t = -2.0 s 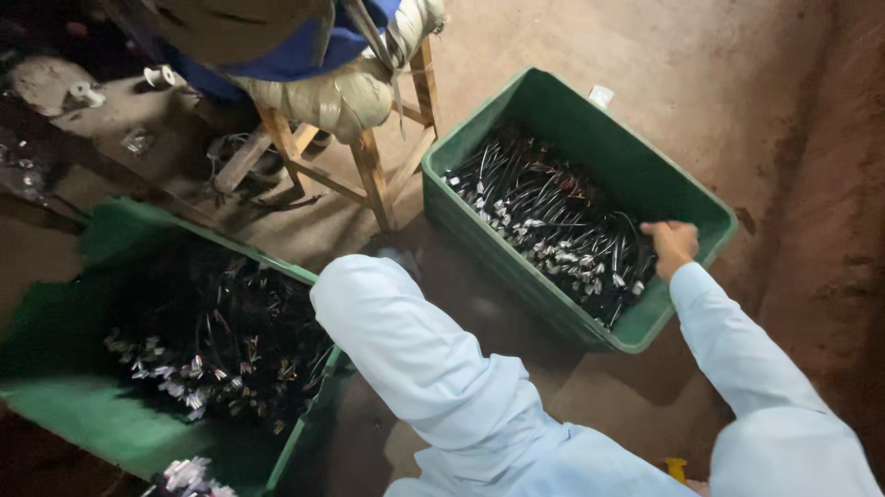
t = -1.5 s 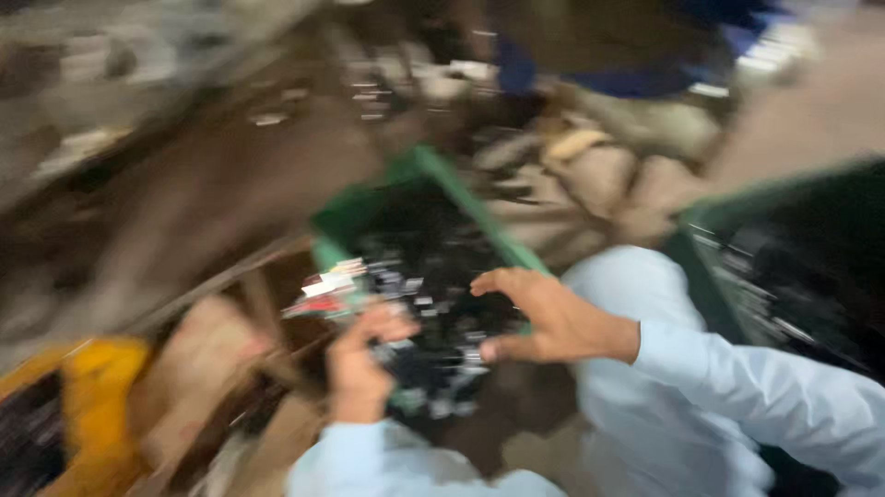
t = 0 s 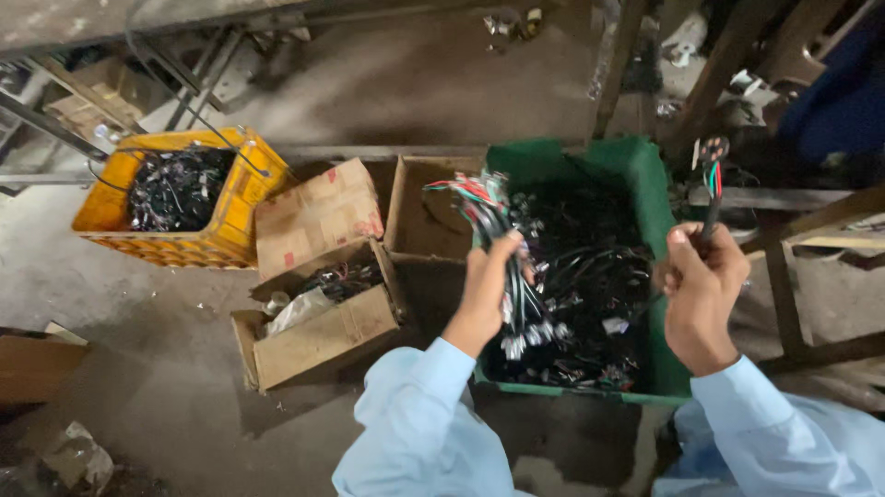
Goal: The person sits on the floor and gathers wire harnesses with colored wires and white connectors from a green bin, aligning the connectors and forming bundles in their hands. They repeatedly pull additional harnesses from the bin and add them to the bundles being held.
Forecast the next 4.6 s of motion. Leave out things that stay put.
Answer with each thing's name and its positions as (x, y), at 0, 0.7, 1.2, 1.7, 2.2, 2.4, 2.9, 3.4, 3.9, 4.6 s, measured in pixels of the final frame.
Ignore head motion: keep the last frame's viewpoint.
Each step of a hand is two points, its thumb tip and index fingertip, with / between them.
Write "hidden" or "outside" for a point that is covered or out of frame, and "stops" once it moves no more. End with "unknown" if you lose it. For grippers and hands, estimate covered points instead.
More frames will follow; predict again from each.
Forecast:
bundle of black wire harnesses: (503, 255) (542, 274) (530, 261) (538, 252) (536, 249) (550, 250) (547, 249) (542, 251) (532, 250) (519, 252)
bundle of black wire harnesses: (711, 214) (635, 222) (636, 245) (627, 238) (645, 241) (633, 248) (627, 252) (611, 251) (605, 258) (617, 255)
left hand: (518, 238)/(522, 253) (562, 262)/(564, 265) (561, 259)/(558, 258) (554, 238)/(561, 247) (561, 241)/(569, 244) (580, 251)/(582, 253) (579, 255)/(580, 260) (577, 262)/(577, 263) (560, 256)/(562, 259) (516, 234)/(541, 251)
right hand: (679, 231)/(681, 242) (630, 226)/(629, 249) (614, 236)/(605, 255) (608, 231)/(604, 250) (626, 228)/(616, 251) (604, 247)/(598, 258) (585, 257)/(589, 261) (589, 247)/(579, 259) (572, 260)/(569, 272) (594, 246)/(595, 272)

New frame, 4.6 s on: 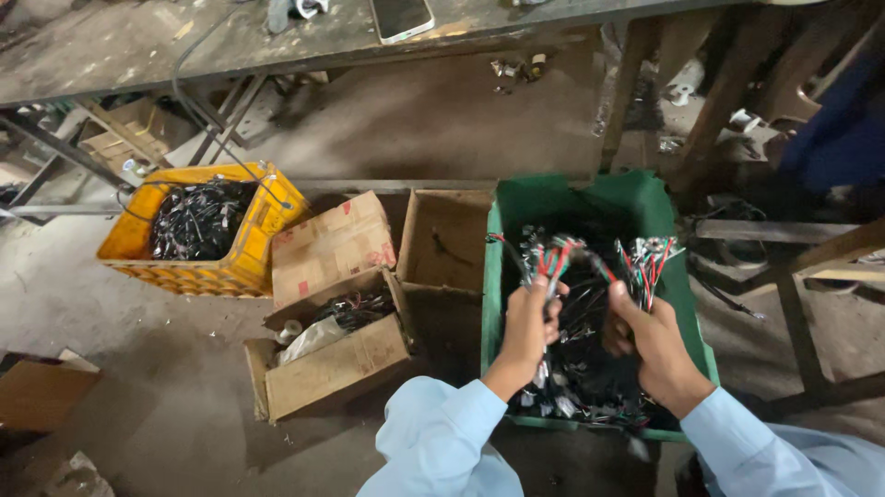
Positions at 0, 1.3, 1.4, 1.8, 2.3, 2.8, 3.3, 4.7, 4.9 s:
bundle of black wire harnesses: (542, 293) (549, 294) (555, 300) (557, 300) (556, 295) (563, 281) hidden hidden hidden
bundle of black wire harnesses: (639, 297) (633, 299) (622, 306) (632, 304) (603, 314) (608, 304) (621, 302) outside outside
left hand: (539, 276)/(563, 292) (576, 298)/(579, 301) (580, 303)/(583, 304) (580, 302)/(592, 284) (559, 288)/(588, 290) (569, 291)/(584, 274) (578, 312)/(584, 275) unknown
right hand: (615, 288)/(617, 313) (601, 297)/(593, 301) (587, 307)/(581, 304) (597, 298)/(591, 301) (568, 323)/(572, 320) (579, 310)/(576, 308) (604, 306)/(600, 307) outside outside

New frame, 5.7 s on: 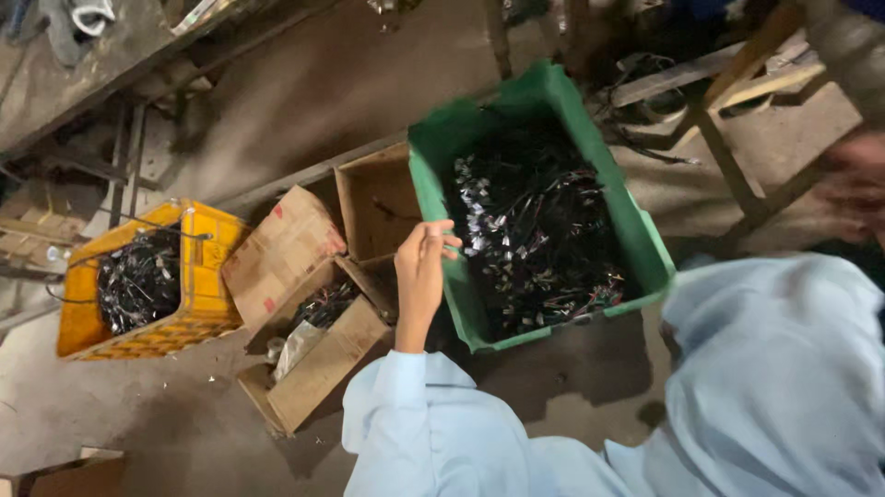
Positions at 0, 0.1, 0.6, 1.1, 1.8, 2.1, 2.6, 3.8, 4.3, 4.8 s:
bundle of black wire harnesses: hidden hidden hidden hidden (548, 206) (548, 161) (548, 132) (437, 221) (446, 219) (466, 214)
left hand: (433, 225)/(450, 222) (428, 228)/(440, 224) (407, 246)/(411, 235) (429, 267)/(430, 249) (430, 257)/(426, 242) (461, 247)/(454, 207) (454, 221)/(448, 174) (459, 205)/(474, 193) (443, 216)/(476, 165) (468, 210)/(499, 179)

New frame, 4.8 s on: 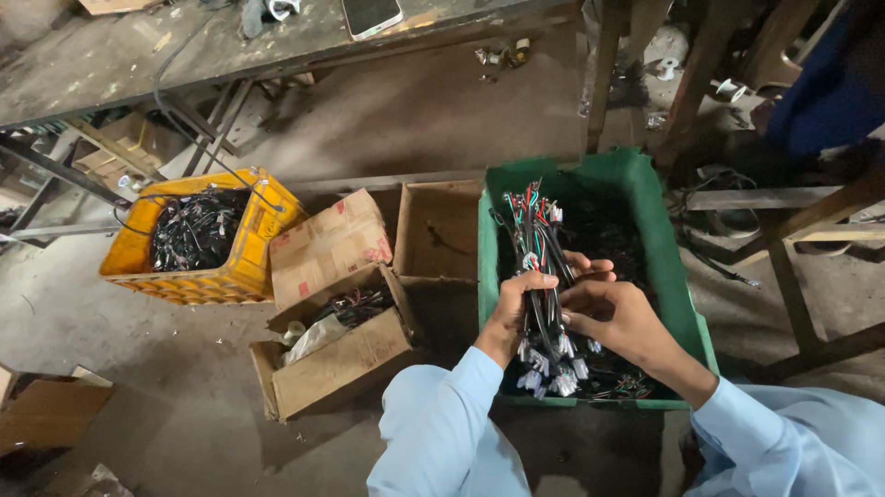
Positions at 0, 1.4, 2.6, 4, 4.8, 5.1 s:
bundle of black wire harnesses: (542, 283) (532, 299) (533, 292) (493, 281) (508, 296) (503, 296)
small bundle of black wire harnesses: hidden (624, 282) (625, 243) (752, 234) (653, 265) (634, 271)
left hand: (549, 282)/(585, 263) (550, 277)/(562, 280) (568, 299)/(562, 290) (480, 241)/(488, 247) (516, 264)/(517, 258) (519, 264)/(507, 265)
right hand: (567, 319)/(562, 307) (689, 299)/(655, 277) (615, 250)/(605, 260) (705, 238)/(701, 246) (638, 262)/(620, 265) (617, 279)/(600, 279)

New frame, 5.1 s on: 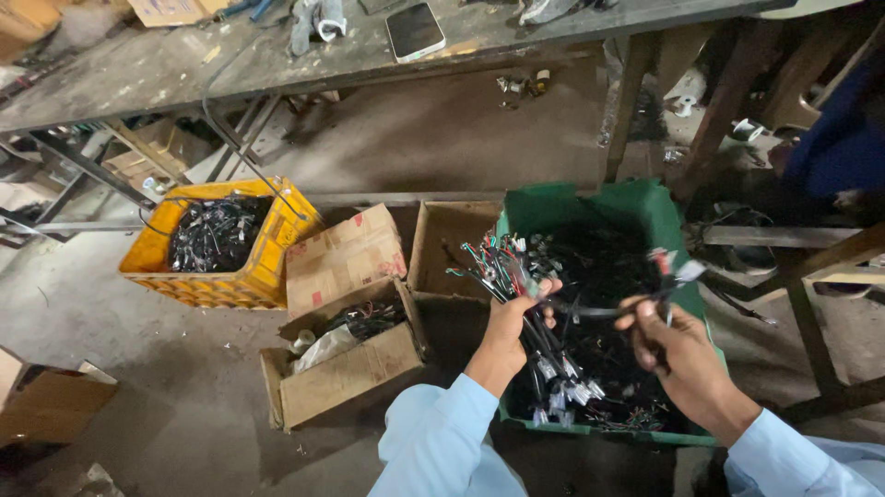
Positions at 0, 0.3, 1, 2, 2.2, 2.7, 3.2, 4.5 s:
bundle of black wire harnesses: (530, 318) (532, 315) (506, 310) (540, 317) (538, 319) (562, 325) (561, 325) (552, 323)
small bundle of black wire harnesses: (661, 301) (660, 307) (701, 312) (625, 309) (627, 308) (621, 308) (673, 301) (680, 287)
left hand: (547, 287)/(534, 287) (545, 288)/(539, 280) (501, 268)/(505, 273) (553, 286)/(549, 289) (556, 297)/(549, 298) (608, 342)/(600, 324) (599, 326)/(598, 326) (598, 341)/(584, 327)
right hand: (645, 308)/(626, 306) (647, 311)/(628, 312) (682, 301)/(668, 303) (623, 327)/(614, 316) (617, 331)/(613, 319) (607, 321)/(600, 315) (663, 299)/(652, 302) (673, 295)/(659, 307)

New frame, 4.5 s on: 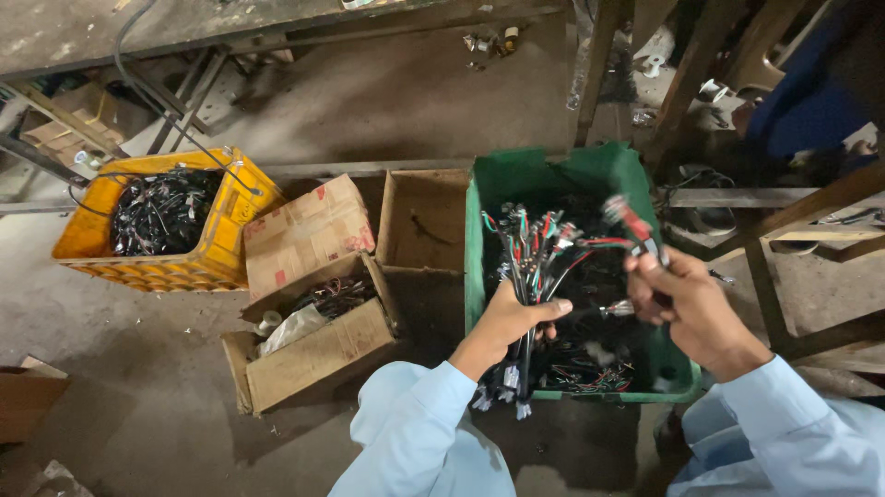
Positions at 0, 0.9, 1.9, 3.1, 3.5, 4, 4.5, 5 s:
small bundle of black wire harnesses: (650, 251) (642, 254) (602, 270) (590, 323) (674, 259) (629, 263) (603, 272) (615, 273)
left hand: (568, 309)/(555, 295) (569, 301)/(563, 301) (563, 284)/(556, 271) (527, 259)/(533, 262) (545, 283)/(540, 288) (569, 291)/(563, 289) (573, 293)/(567, 294) (555, 268)/(549, 284)
right hand: (643, 259)/(629, 272) (634, 257)/(617, 268) (574, 285)/(566, 270) (595, 350)/(561, 336) (646, 247)/(645, 262) (589, 275)/(583, 276) (579, 278)/(575, 287) (581, 275)/(572, 284)

